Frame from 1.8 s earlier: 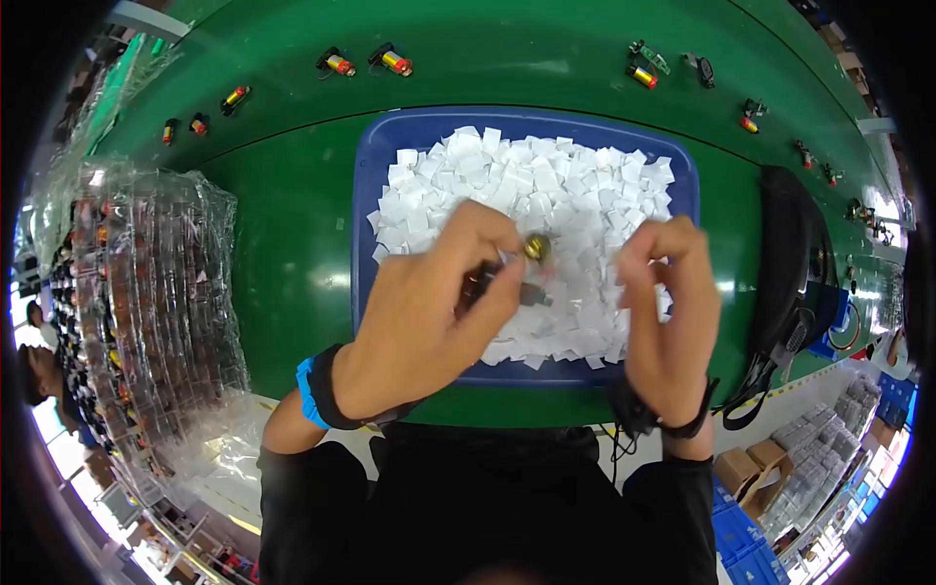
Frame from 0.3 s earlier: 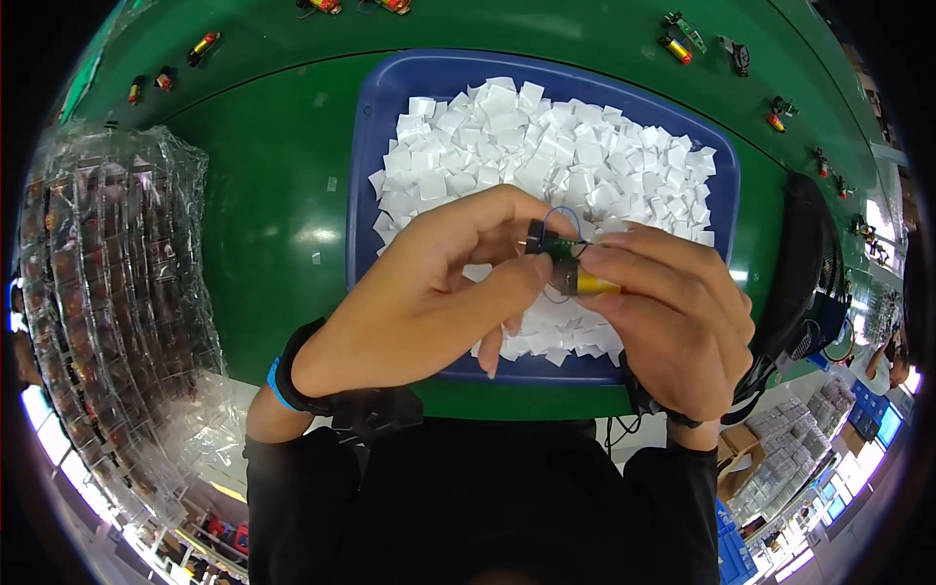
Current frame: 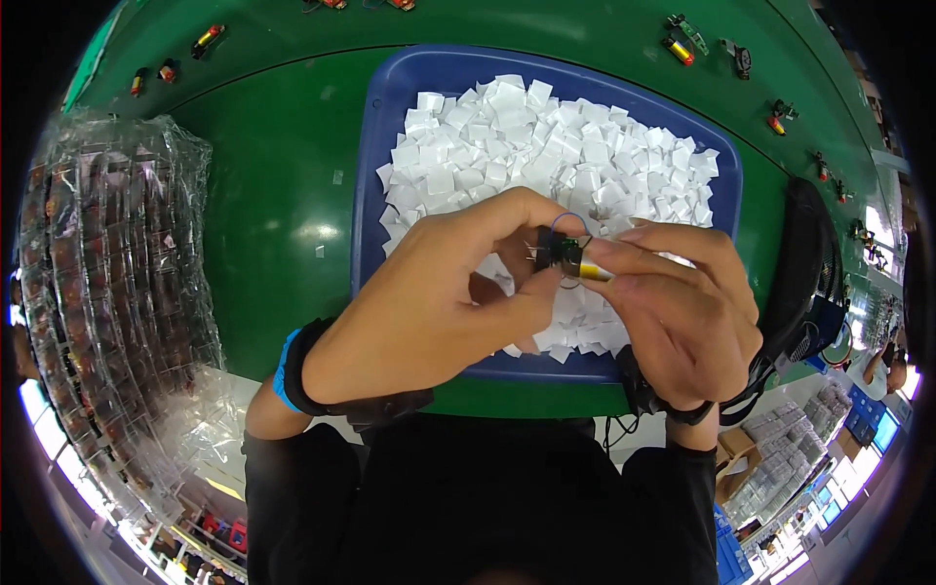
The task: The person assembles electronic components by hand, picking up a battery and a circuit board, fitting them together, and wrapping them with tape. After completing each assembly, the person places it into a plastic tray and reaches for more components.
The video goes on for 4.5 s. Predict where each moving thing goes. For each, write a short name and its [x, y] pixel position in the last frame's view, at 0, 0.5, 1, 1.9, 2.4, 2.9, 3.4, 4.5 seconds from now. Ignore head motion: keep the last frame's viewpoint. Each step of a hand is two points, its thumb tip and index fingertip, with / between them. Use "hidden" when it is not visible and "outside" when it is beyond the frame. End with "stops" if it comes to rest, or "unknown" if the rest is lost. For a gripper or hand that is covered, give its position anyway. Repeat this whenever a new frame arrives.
yellow-red battery and circuit board assembly: [576, 259] [578, 268] [589, 257] [607, 235] [609, 231] [610, 237] [564, 65] outside
yellow-red battery and circuit board assembly: [682, 44] [682, 44] [682, 44] [682, 44] [682, 44] [682, 44] [682, 44] [602, 284]
left hand: [540, 295]/[562, 237] [574, 302]/[579, 247] [558, 283]/[579, 213] [558, 207]/[578, 233] [569, 240]/[564, 229] [568, 250]/[562, 233] [558, 40]/[537, 72] [579, 284]/[578, 268]
right hand: [590, 284]/[629, 272] [586, 300]/[625, 289] [592, 309]/[621, 262] [619, 277]/[655, 255] [590, 283]/[607, 260] [591, 281]/[610, 260] [604, 288]/[627, 259] [614, 286]/[623, 262]

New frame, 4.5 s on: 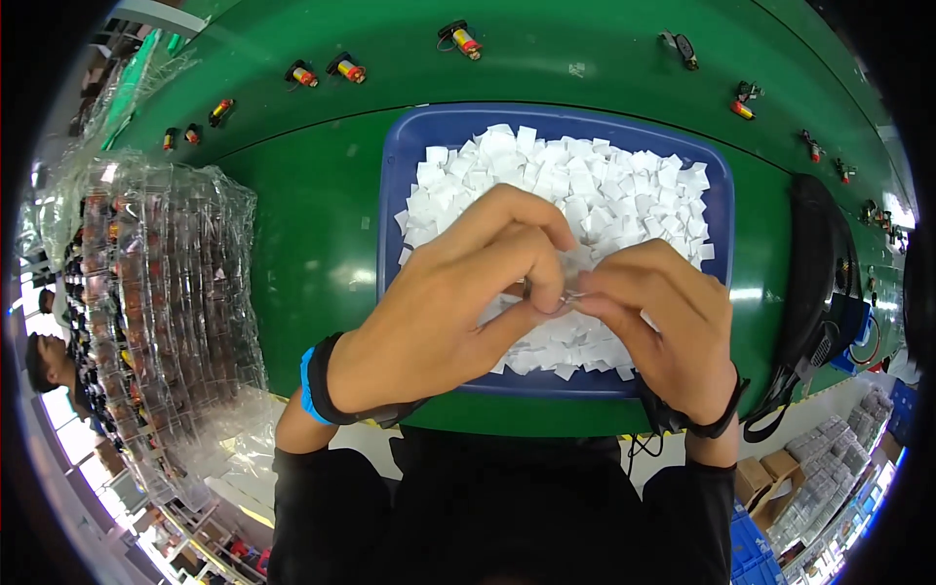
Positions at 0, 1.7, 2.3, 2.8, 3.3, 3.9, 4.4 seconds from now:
yellow-red battery and circuit board assembly: [567, 294] [564, 289] [536, 270] [534, 275] [540, 276] [542, 263] [561, 272]
left hand: [559, 299]/[551, 284] [525, 299]/[541, 277] [535, 270]/[555, 242] [531, 285]/[557, 247] [531, 318]/[559, 263] [540, 296]/[561, 244] [545, 303]/[550, 229]
right hand: [596, 301]/[596, 277] [576, 323]/[588, 277] [574, 309]/[572, 293] [565, 324]/[571, 300] [577, 297]/[587, 279] [589, 318]/[619, 287] [579, 301]/[590, 271]

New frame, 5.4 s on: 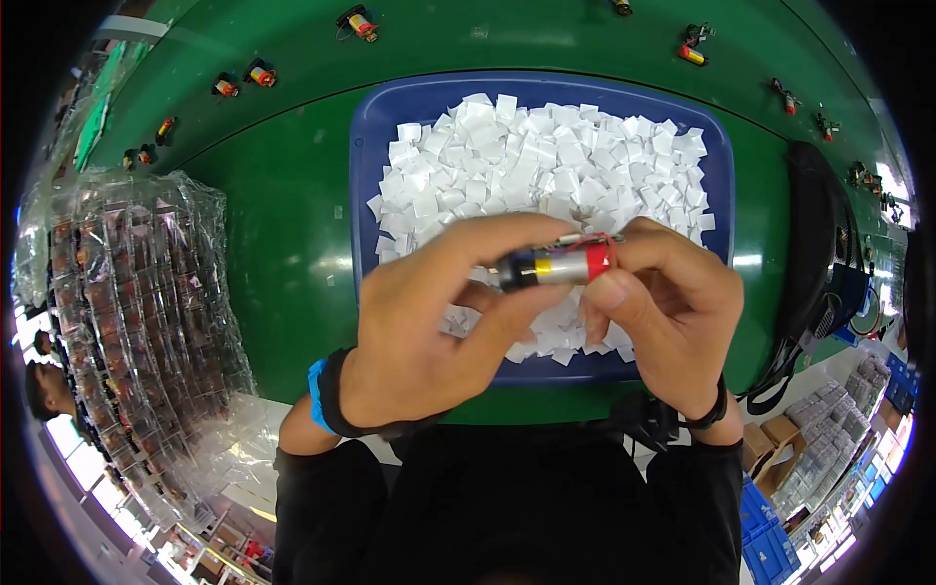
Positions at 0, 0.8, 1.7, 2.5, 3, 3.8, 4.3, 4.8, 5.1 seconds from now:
yellow-red battery and circuit board assembly: [556, 263] [564, 236] [566, 250] [560, 274] [584, 257] [572, 282] [560, 311] [551, 315] [555, 296]
left hand: [543, 286]/[548, 214] [519, 246]/[543, 231] [523, 259]/[547, 252] [523, 268]/[548, 251] [533, 266]/[555, 248] [524, 240]/[546, 287] [530, 279]/[530, 335] [533, 284]/[534, 326] [528, 287]/[539, 310]
right hand: [583, 285]/[580, 264] [579, 287]/[596, 263] [571, 299]/[574, 288] [576, 300]/[593, 246] [591, 297]/[609, 244] [578, 317]/[598, 247] [558, 349]/[576, 282] [553, 355]/[569, 283] [564, 329]/[578, 269]

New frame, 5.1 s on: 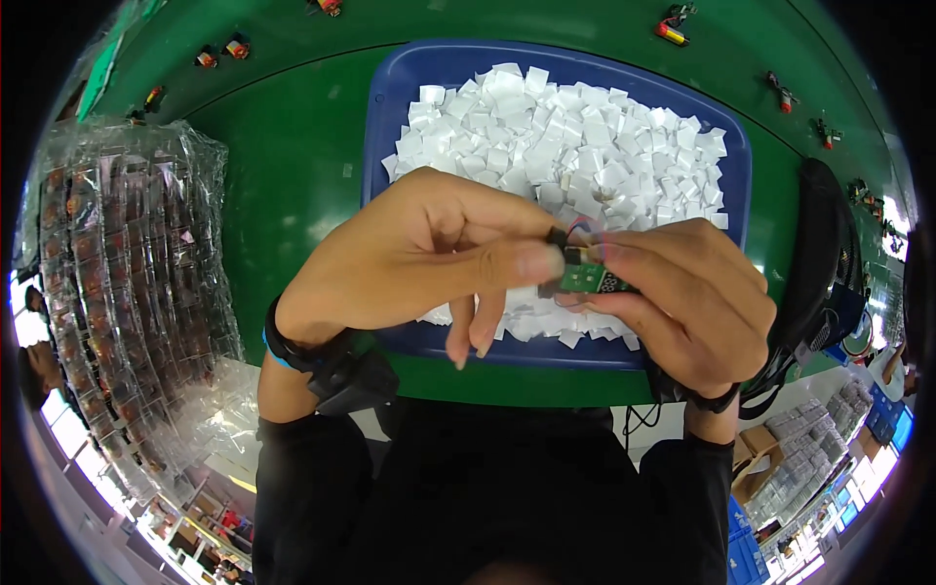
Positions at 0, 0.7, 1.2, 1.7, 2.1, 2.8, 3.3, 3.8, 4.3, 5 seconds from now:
yellow-red battery and circuit board assembly: [584, 272] [585, 248] [592, 260] [609, 237] outside outside stops
yellow-red battery and circuit board assembly: outside outside outside outside outside [708, 182] [624, 226] [609, 216] [596, 254] [603, 266]
left hand: [560, 259]/[561, 286] [559, 290]/[571, 220] [547, 265]/[583, 214] [593, 248]/[597, 212] outside [637, 158]/[627, 170] [578, 273]/[600, 222] [558, 232]/[574, 211] [557, 252]/[573, 225] [573, 311]/[605, 226]
right hand: [584, 309]/[609, 247] [596, 315]/[631, 235] [606, 296]/[638, 235] [629, 279]/[655, 250] [654, 243]/[688, 203] [652, 258]/[666, 215] [623, 268]/[633, 245] [653, 254]/[665, 218] [607, 281]/[608, 215] [612, 306]/[643, 282]

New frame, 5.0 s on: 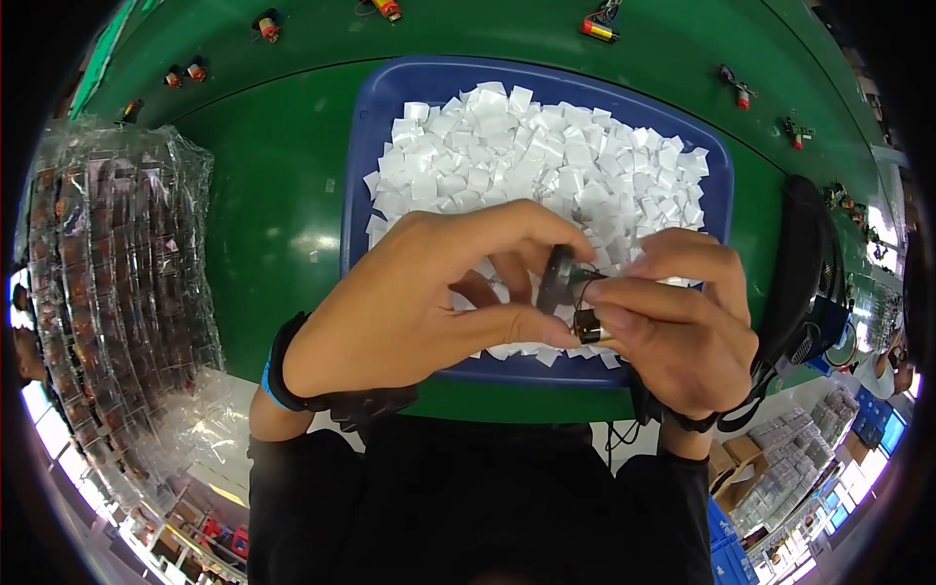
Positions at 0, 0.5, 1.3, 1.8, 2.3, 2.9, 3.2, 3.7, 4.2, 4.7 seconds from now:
yellow-red battery and circuit board assembly: [576, 292] [579, 267] [591, 261] [601, 284] [609, 296] [614, 310] [620, 301] [620, 319] [603, 313] [615, 293]
left hand: [549, 331]/[582, 246] [559, 295]/[590, 231] [562, 286]/[564, 229] [558, 305]/[584, 229] [569, 317]/[597, 241] [517, 310]/[596, 248] [537, 307]/[591, 247] [572, 331]/[587, 283] [577, 326]/[578, 295] [583, 282]/[581, 302]
right hand: [588, 327]/[619, 304] [595, 294]/[616, 283] [611, 317]/[648, 277] [599, 316]/[623, 271] [600, 323]/[616, 297] [629, 317]/[612, 323] [618, 316]/[603, 317] [587, 360]/[620, 295] [589, 367]/[612, 285] [604, 310]/[628, 248]

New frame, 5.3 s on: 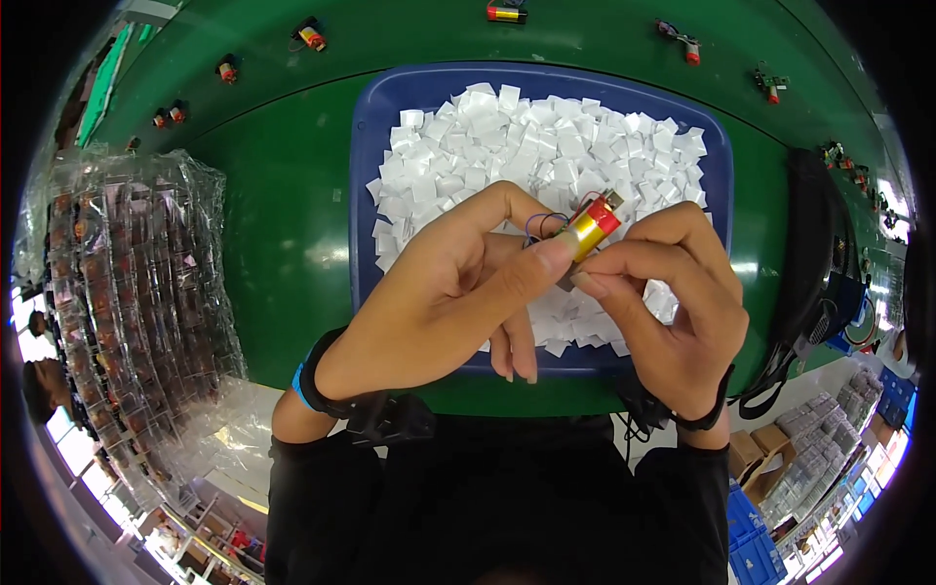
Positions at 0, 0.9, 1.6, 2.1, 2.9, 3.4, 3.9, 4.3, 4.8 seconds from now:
yellow-red battery and circuit board assembly: [586, 233] [582, 228] [424, 6] [401, 11] [366, 22] stops
yellow-red battery and circuit board assembly: [506, 12] [506, 12] [506, 12] [506, 12] [576, 221] [558, 231] [560, 221] [571, 263] [586, 275]
left hand: [559, 250]/[555, 251] [561, 251]/[546, 253] [423, 11]/[403, 36] outside [566, 265]/[563, 192] [553, 270]/[541, 223] [549, 254]/[545, 224] [545, 270]/[552, 250] [550, 306]/[549, 271]
right hand: [580, 291]/[593, 264] [583, 269]/[594, 247] [615, 279]/[635, 263] [590, 298]/[606, 283] [602, 252]/[601, 243] [584, 267]/[598, 248] [629, 251]/[643, 218] [591, 289]/[587, 212] [595, 294]/[607, 240]

